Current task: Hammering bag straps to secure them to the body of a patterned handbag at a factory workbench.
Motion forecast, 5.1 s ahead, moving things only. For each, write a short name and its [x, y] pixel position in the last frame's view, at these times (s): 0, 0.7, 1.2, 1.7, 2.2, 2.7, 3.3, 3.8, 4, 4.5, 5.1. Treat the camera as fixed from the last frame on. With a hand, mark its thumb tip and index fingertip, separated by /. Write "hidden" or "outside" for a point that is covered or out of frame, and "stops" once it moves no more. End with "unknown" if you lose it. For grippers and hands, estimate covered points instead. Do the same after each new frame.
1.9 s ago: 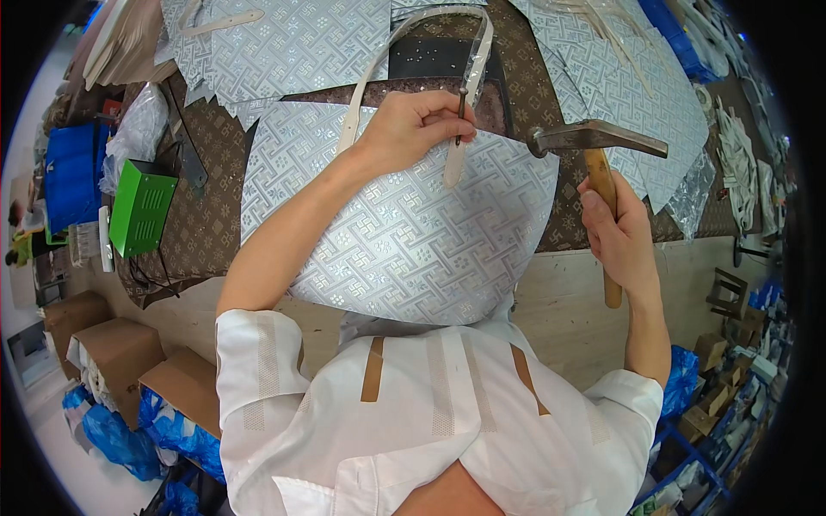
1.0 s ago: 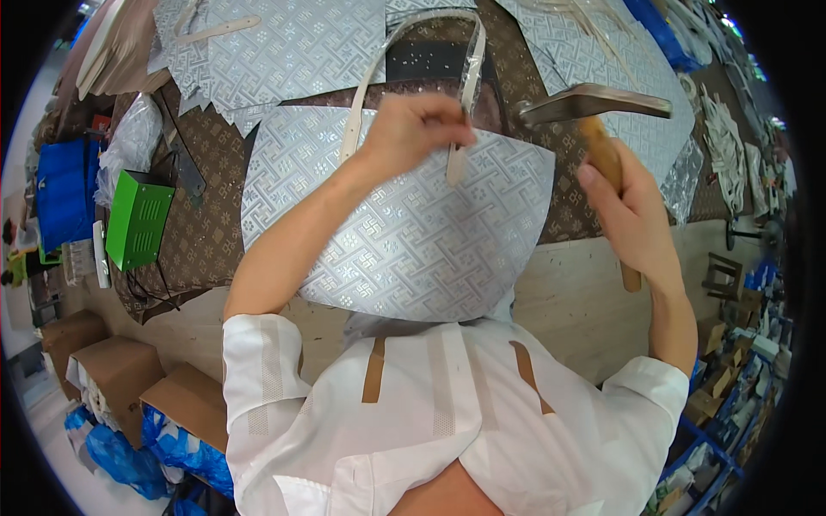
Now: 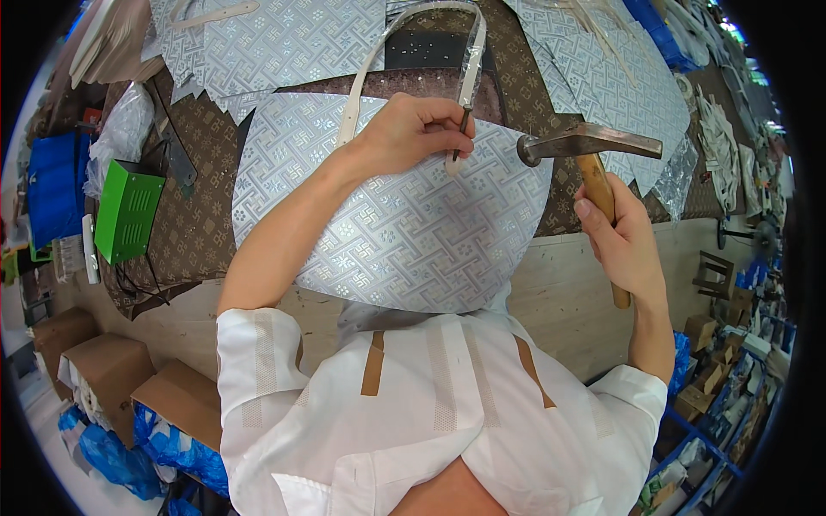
wooden-handled hammer: [594, 181] [616, 185] [599, 206] [599, 206] [599, 206] [599, 206] [601, 206] [602, 205] [640, 200] [572, 132] [476, 83]
thin metal punch: [461, 133] [461, 135] [421, 127] [362, 119] [277, 116] [289, 89] [299, 69] [332, 110] [334, 111] [342, 117] [351, 121]
silver patterned bag panel with strap: [394, 204] [394, 204] [407, 211] outside [311, 29] stops
silver patterned bag panel with strap: [617, 84] [617, 84] [617, 84] [625, 79] [566, 34] [393, 182] [412, 190] [396, 221] stops
left hand: [464, 145]/[466, 142] [465, 134]/[459, 133] [367, 133]/[339, 103] unknown
right hand: [579, 201]/[582, 197] [598, 194]/[605, 184] [610, 131]/[623, 114] [619, 139]/[620, 122] [553, 173]/[540, 142] [481, 186]/[473, 151] [557, 158]/[565, 131] [609, 220]/[617, 205] [630, 217]/[630, 211] [581, 149]/[568, 138] [485, 112]/[490, 121]

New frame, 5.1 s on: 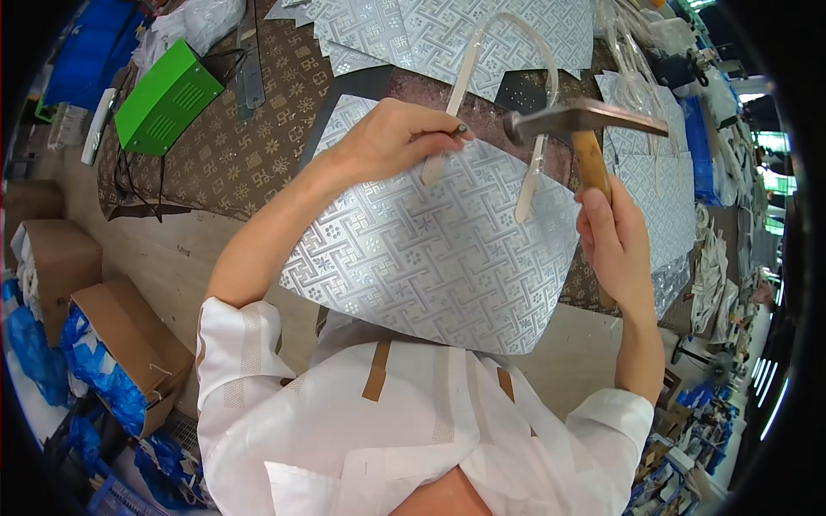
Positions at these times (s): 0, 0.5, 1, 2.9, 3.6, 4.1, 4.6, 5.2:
wooden-handled hammer: [590, 165] [585, 189] [630, 168] [623, 230] [623, 251] [624, 248] [614, 248] [619, 291]
thin metal punch: [458, 132] [443, 140] [446, 143] [545, 179] [536, 183] [535, 189] [538, 204] hidden
silver patterned bag panel with strap: [432, 239] [432, 239] [432, 239] [432, 239] [432, 239] [432, 239] [432, 239] [446, 224]
left hand: [450, 141]/[458, 136] [445, 150]/[450, 143] [444, 161]/[449, 153] [539, 185]/[542, 180] [538, 193]/[540, 185] [536, 199]/[538, 195] [534, 211]/[539, 204] [399, 106]/[383, 103]
right hand: [585, 189]/[579, 196] [582, 215]/[574, 221] [640, 201]/[625, 207] [619, 249]/[616, 251] [613, 268]/[608, 274] [614, 268]/[607, 269] [645, 285]/[636, 281] [627, 259]/[640, 251]

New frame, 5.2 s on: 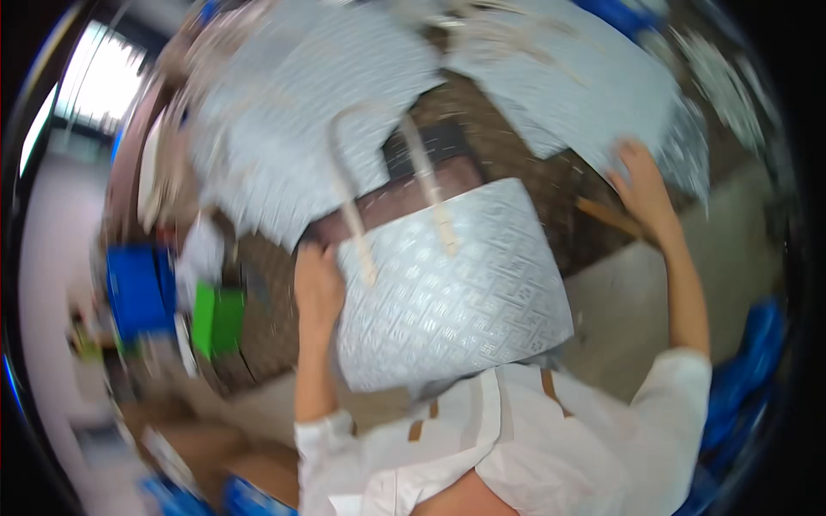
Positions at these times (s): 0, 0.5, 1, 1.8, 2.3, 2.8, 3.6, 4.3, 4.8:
wooden-handled hammer: [604, 215] [604, 215] [604, 215] [604, 215] [604, 215] [604, 215] [596, 174] [326, 91] [403, 216]
thin metal punch: hidden hidden hidden hidden [288, 290] [301, 227] [351, 233] [361, 231] [353, 236]
silver patterned bag panel with strap: [445, 284] [289, 125] [303, 167] stops
silver patterned bag panel with strap: [581, 84] [581, 84] [580, 82] [428, 220] [437, 286] [442, 296] stops
left hand: [328, 252]/[320, 255] [138, 178]/[138, 185] [281, 246]/[303, 247] [305, 281]/[320, 293] [317, 294]/[297, 301] [304, 233]/[310, 234] [355, 237]/[358, 226] [365, 245]/[367, 237] [355, 242]/[358, 236]
right hand: [608, 170]/[611, 151] [579, 164]/[589, 128] [593, 169]/[588, 146] [437, 335]/[391, 322] [516, 204]/[511, 175] [569, 236]/[572, 207] [612, 183]/[601, 180] [388, 149]/[385, 132] [441, 221]/[451, 223]

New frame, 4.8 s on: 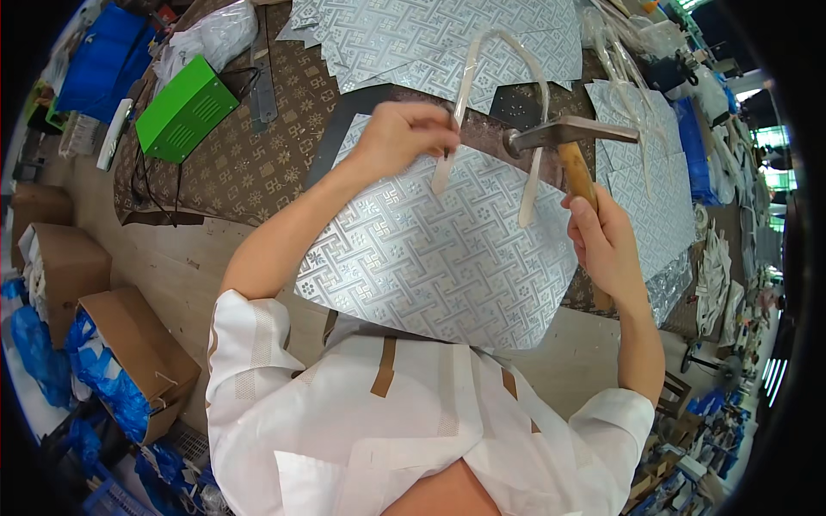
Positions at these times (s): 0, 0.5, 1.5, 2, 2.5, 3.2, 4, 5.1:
wooden-handled hammer: [576, 174] [575, 186] [571, 179] [634, 231] [636, 232] [640, 234] [626, 253] [611, 300]
thin metal punch: [452, 132] [444, 151] [455, 166] [543, 168] [538, 169] [544, 185] [540, 198] hidden
silver patterned bag panel with strap: [439, 243] [439, 243] [439, 243] [439, 243] [439, 243] [439, 243] [439, 243] [458, 243]
left hand: [451, 138]/[455, 136] [448, 159]/[452, 158] [450, 173]/[454, 166] [546, 173]/[547, 175] [544, 172]/[545, 176] [539, 191]/[542, 183] [538, 210]/[540, 203] [443, 145]/[440, 119]
right hand: [573, 200]/[565, 206] [571, 209]/[564, 214] [573, 213]/[567, 223] [623, 250]/[609, 255] unknown

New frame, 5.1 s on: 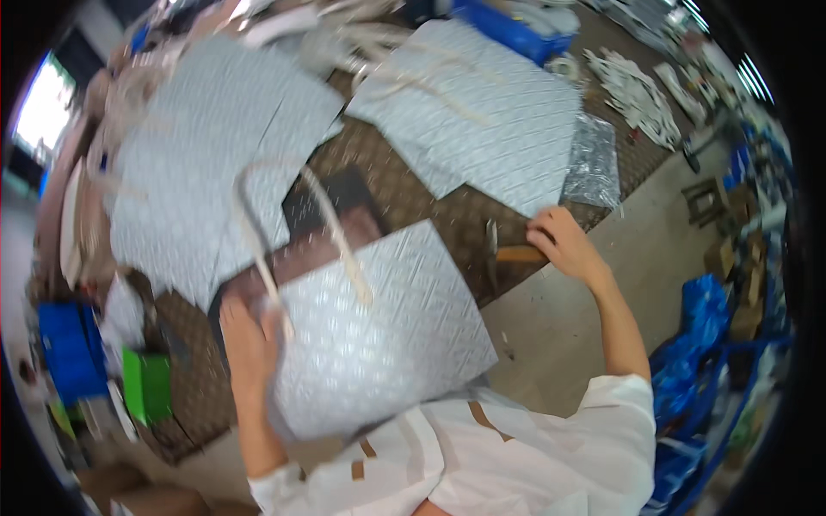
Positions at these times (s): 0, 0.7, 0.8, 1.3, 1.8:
silver patterned bag panel with strap: [374, 329] [219, 140] [211, 165] stops
silver patterned bag panel with strap: [484, 116] [492, 113] [487, 110] [343, 340] [317, 359]
left hand: [269, 308]/[253, 293] [118, 194]/[107, 204] [161, 199]/[164, 209] [230, 360]/[209, 363] [236, 300]/[238, 281]
right hand: [532, 230]/[540, 216] [537, 133]/[529, 132] [530, 125]/[510, 120] [472, 362]/[448, 338] [527, 263]/[528, 237]

